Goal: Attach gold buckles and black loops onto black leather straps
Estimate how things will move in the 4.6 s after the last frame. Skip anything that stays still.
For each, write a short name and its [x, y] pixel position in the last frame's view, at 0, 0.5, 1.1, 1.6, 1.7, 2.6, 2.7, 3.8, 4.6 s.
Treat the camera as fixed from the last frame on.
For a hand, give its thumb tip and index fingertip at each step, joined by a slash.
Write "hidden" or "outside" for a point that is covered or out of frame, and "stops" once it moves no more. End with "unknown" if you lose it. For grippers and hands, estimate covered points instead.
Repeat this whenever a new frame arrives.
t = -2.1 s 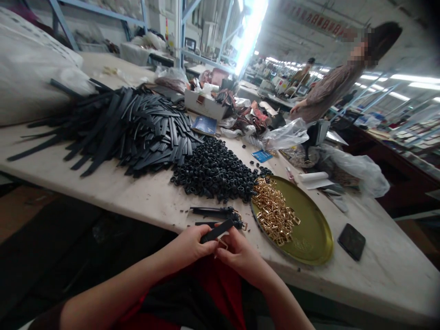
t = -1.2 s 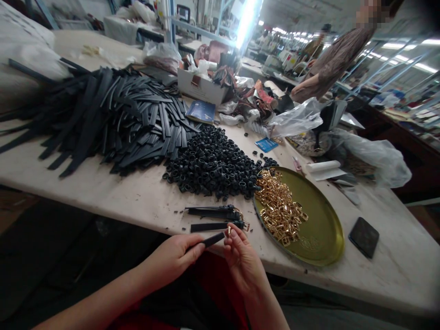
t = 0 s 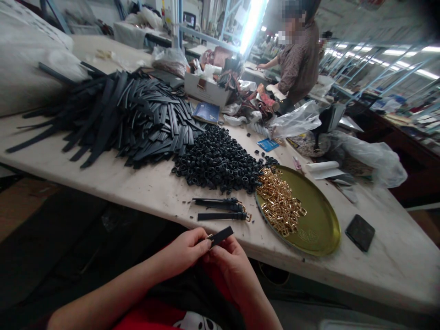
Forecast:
black leather strap: [217, 238] [216, 238] [224, 225] [221, 209] [222, 210] [216, 230] [216, 229] [216, 240] [220, 251]
gold buckle: [209, 237] [209, 235] hidden hidden hidden hidden hidden hidden [240, 247]
small black loop: hidden hidden hidden [248, 195] [242, 201] [222, 230] [222, 228] [224, 240] [225, 253]
left hand: [215, 242]/[208, 252] [215, 240]/[206, 249] [225, 225]/[224, 227] [222, 210]/[219, 218] [222, 210]/[220, 217] [218, 230]/[216, 237] [218, 229]/[218, 235] [220, 251]/[221, 247] [223, 259]/[227, 253]
right hand: [211, 248]/[213, 236] [215, 245]/[216, 242] [247, 201]/[241, 206] [246, 197]/[247, 195] [240, 203]/[242, 201] [226, 227]/[226, 226] [224, 226]/[224, 225] [230, 235]/[233, 240] [230, 244]/[228, 252]

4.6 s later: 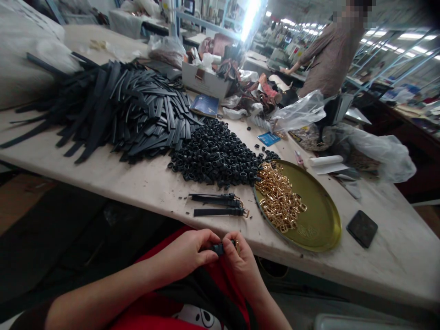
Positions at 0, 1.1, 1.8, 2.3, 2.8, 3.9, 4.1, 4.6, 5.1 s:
black leather strap: [214, 247] [217, 216] [223, 212] [223, 212] [219, 214] stops
gold buckle: [234, 243] hidden [239, 224] [240, 223] [238, 220] [236, 226] [236, 226] [236, 231] [238, 223]
small black loop: [219, 249] [219, 215] [223, 212] [223, 212] [219, 213] stops
left hand: [216, 256]/[221, 249] [218, 215]/[212, 225] [221, 212]/[214, 223] [222, 211]/[213, 224] [214, 210]/[210, 221] [218, 217]/[209, 229] [221, 218]/[212, 230] [221, 215]/[212, 228] [213, 208]/[217, 218]
right hand: [224, 240]/[223, 248] [223, 216]/[221, 219] [228, 214]/[222, 207] [229, 211]/[224, 203] [226, 210]/[225, 214] [226, 216]/[223, 218] [226, 216]/[224, 220] [225, 220]/[219, 213] [232, 220]/[229, 217]

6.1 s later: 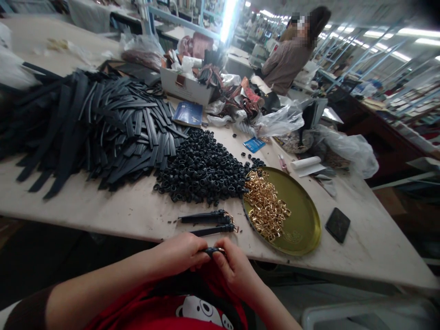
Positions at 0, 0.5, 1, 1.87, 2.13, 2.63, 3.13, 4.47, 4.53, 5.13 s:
black leather strap: [209, 251] [217, 218] [218, 214] [205, 222] stops
gold buckle: [231, 225] [232, 218] [232, 216] [231, 220] [231, 220] [231, 220] [231, 220] [231, 220] hidden hidden
small black loop: [210, 251] [219, 218] [219, 216] [218, 220] [218, 220] hidden hidden hidden hidden hidden
black leather strap: hidden hidden hidden hidden hidden hidden hidden [176, 233] [182, 229] [201, 229]
small black loop: hidden hidden hidden hidden hidden hidden hidden [222, 192] [223, 195] [217, 217]
left hand: [208, 257]/[204, 268] [206, 221]/[211, 216] [206, 218]/[210, 216] [206, 219]/[209, 218] [205, 219]/[209, 218] [203, 222]/[206, 222] [140, 161]/[133, 162] [185, 226]/[191, 218] [189, 226]/[195, 217] [200, 234]/[199, 242]
right hand: [214, 253]/[214, 256] [287, 196]/[287, 191] [253, 171]/[253, 170] [278, 210]/[280, 205] [272, 200]/[273, 197] [278, 194]/[275, 193] unknown

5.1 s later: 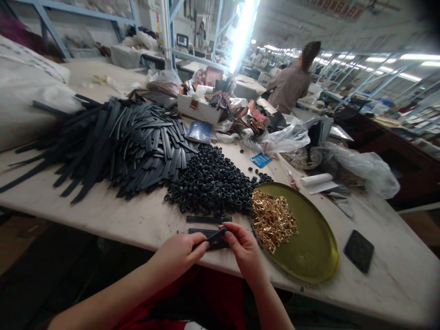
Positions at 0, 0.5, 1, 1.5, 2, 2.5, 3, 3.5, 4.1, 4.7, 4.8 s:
black leather strap: [208, 240] [212, 247] [222, 235] [223, 231] [224, 240] [215, 239] [217, 242] [219, 251] [220, 258] stops
small black loop: [223, 228] [220, 246] [227, 237] hidden hidden hidden hidden hidden hidden hidden hidden
gold buckle: hidden hidden hidden hidden [240, 255] [232, 240] [227, 236] [220, 251] [218, 261] stops
left hand: [207, 244]/[205, 254] [212, 253]/[215, 236] [225, 238]/[226, 240] [227, 232]/[224, 239] [234, 250]/[231, 248] [221, 241]/[218, 251] [223, 243]/[223, 252] [221, 253]/[218, 264] [219, 263]/[215, 276] stops
right hand: [226, 233]/[223, 225] [224, 253]/[224, 242] [240, 238]/[240, 224] [264, 221]/[261, 224] [238, 257]/[239, 254] [235, 237]/[232, 235] [228, 237]/[228, 238] [229, 246]/[225, 251] [233, 251]/[227, 257] [225, 255]/[224, 259] [226, 253]/[225, 258]

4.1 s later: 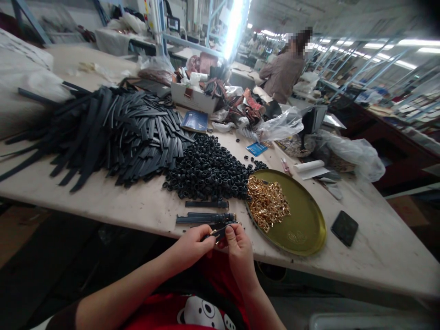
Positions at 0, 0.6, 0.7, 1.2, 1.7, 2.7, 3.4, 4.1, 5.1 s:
black leather strap: [217, 234] [216, 233] [216, 233] [221, 241] [221, 230] [220, 216] [215, 223] [215, 228] [213, 249]
gold buckle: [215, 237] [216, 236] [216, 236] [214, 240] [215, 226] hidden hidden hidden [230, 248]
small black loop: hidden hidden hidden hidden hidden [231, 216] [221, 221] [219, 227] [212, 249]
left hand: [216, 238]/[213, 249] [216, 237]/[212, 249] [216, 237]/[213, 248] [215, 244]/[211, 254] [220, 233]/[216, 230] [223, 218]/[223, 223] [219, 223]/[220, 233] [216, 226]/[211, 222] [213, 251]/[217, 249]
right hand: [228, 227]/[224, 233] [221, 230]/[221, 234] [222, 229]/[222, 233] [218, 243]/[221, 243] [225, 228]/[220, 234] [232, 216]/[233, 218] [224, 220]/[223, 226] [222, 222]/[216, 224] [215, 247]/[218, 246]

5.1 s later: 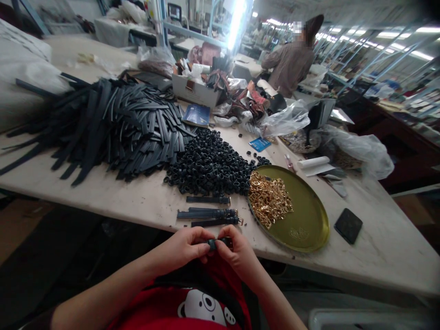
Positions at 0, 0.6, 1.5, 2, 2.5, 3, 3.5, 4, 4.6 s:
black leather strap: [213, 244] [213, 240] [205, 211] stops
gold buckle: [230, 244] [228, 226] [226, 206] [229, 206] [229, 206] [229, 206] [229, 206] [229, 206] hidden
small black loop: [212, 245] [214, 239] [214, 207] [217, 209] hidden hidden hidden hidden hidden
black leather strap: hidden hidden hidden [156, 244] [190, 230] [204, 218] [204, 230] [212, 235] [220, 211]
small black loop: hidden hidden hidden hidden [229, 191] [231, 205] [219, 221] [220, 228] hidden
left hand: [213, 247]/[217, 245] [216, 238]/[210, 254] [162, 156]/[158, 158] [178, 209]/[178, 212] [205, 217]/[208, 218] [213, 216]/[217, 217] [210, 229]/[207, 240] [214, 237]/[219, 235] [224, 208]/[224, 215]
right hand: [216, 242]/[219, 242] [219, 238]/[217, 242] [225, 206]/[225, 203] [237, 200]/[235, 198] [230, 192]/[231, 194] [234, 200]/[232, 200] [224, 220]/[223, 216] [218, 230]/[221, 225] [263, 198]/[263, 201]

